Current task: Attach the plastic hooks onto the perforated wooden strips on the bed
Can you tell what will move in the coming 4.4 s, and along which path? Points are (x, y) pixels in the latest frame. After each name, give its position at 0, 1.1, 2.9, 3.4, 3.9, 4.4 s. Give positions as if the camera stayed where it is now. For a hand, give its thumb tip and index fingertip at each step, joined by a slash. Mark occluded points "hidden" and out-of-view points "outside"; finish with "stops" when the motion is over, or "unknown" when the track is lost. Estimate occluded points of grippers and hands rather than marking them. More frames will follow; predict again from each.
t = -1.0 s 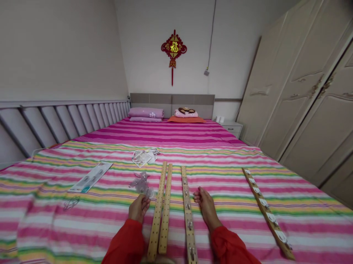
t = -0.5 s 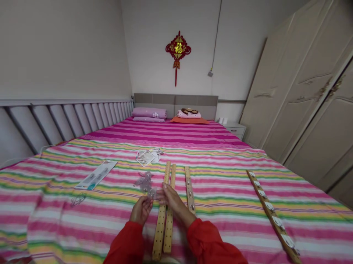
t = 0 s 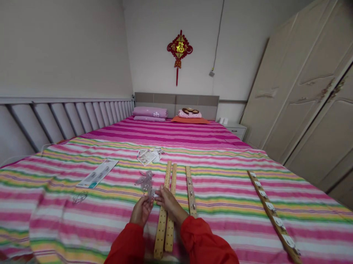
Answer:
clear plastic adhesive hook: (154, 196) (168, 199) (191, 169) (190, 171) stops
left hand: (149, 197)/(147, 196) (169, 205)/(166, 203) (189, 170)/(187, 168) (189, 172)/(188, 171) (188, 172)/(188, 172) (187, 173)/(186, 168)
right hand: (162, 185)/(157, 186) (169, 200)/(169, 192) (192, 169)/(193, 169) (192, 172)/(190, 170) stops

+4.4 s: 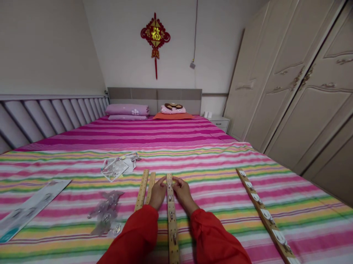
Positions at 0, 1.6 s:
clear plastic adhesive hook: (170, 186) (169, 194)
left hand: (167, 184)/(167, 178) (103, 243)/(104, 233)

